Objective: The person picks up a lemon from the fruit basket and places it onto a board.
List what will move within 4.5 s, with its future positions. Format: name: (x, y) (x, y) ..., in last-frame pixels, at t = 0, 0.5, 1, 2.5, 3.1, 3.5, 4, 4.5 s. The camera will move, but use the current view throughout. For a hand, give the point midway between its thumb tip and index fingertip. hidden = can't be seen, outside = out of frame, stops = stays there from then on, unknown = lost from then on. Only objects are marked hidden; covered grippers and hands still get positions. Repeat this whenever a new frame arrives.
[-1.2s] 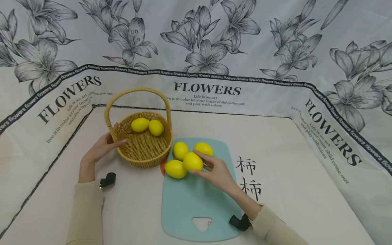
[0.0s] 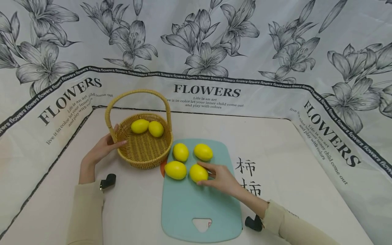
yellow lemon: (198, 174) (201, 173) (202, 174) (206, 172) stops
right hand: (203, 172) (206, 172) (207, 171) (212, 164) (204, 151) (198, 145) (186, 140) (172, 134)

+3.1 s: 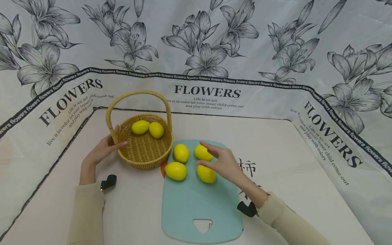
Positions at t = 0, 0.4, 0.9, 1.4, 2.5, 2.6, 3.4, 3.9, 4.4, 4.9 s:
right hand: (204, 152) (198, 146) (186, 141) (172, 135) (151, 124) (150, 123) (144, 118) (148, 117) (155, 120) (156, 122)

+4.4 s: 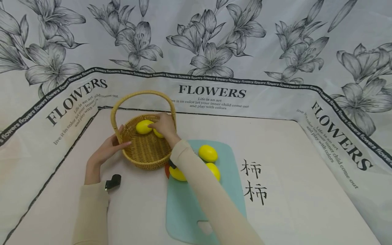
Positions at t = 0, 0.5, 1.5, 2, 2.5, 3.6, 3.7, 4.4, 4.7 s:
yellow lemon: (160, 131) (160, 131) (157, 131) (156, 130) (154, 128) (147, 129) (147, 130) (153, 133) (158, 135)
right hand: (159, 120) (160, 122) (161, 132) (161, 131) (157, 126) (150, 127) (151, 127) (157, 130) (162, 132)

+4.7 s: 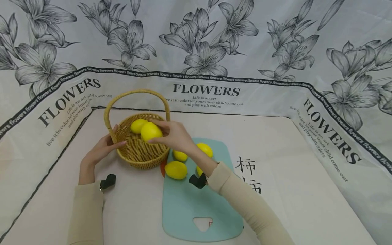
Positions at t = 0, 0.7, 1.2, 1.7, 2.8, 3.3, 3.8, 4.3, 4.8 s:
yellow lemon: (151, 133) (160, 144) (167, 154) (171, 164) (178, 190) (182, 193) (184, 192) (185, 191) (181, 194)
right hand: (157, 130) (166, 141) (173, 152) (178, 162) (184, 187) (187, 190) stops

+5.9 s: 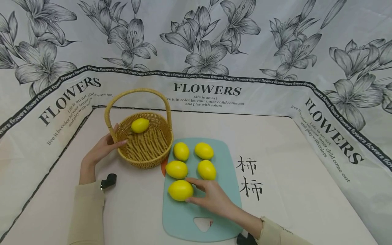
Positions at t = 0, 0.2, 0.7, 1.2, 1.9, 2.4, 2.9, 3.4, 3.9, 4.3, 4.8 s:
right hand: (191, 189) (190, 189) (192, 183) (189, 172) (181, 161) (173, 151) (163, 143) (154, 136) (146, 130) (144, 125) (142, 121)

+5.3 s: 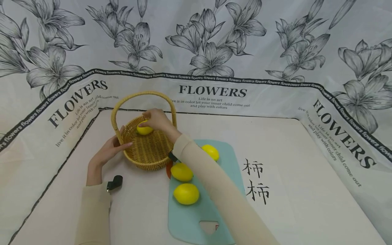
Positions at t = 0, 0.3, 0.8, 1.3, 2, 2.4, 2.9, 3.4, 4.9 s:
right hand: (147, 120) (146, 117) (147, 119) (151, 122) (150, 130) (150, 132) (148, 128) (149, 125) (154, 133)

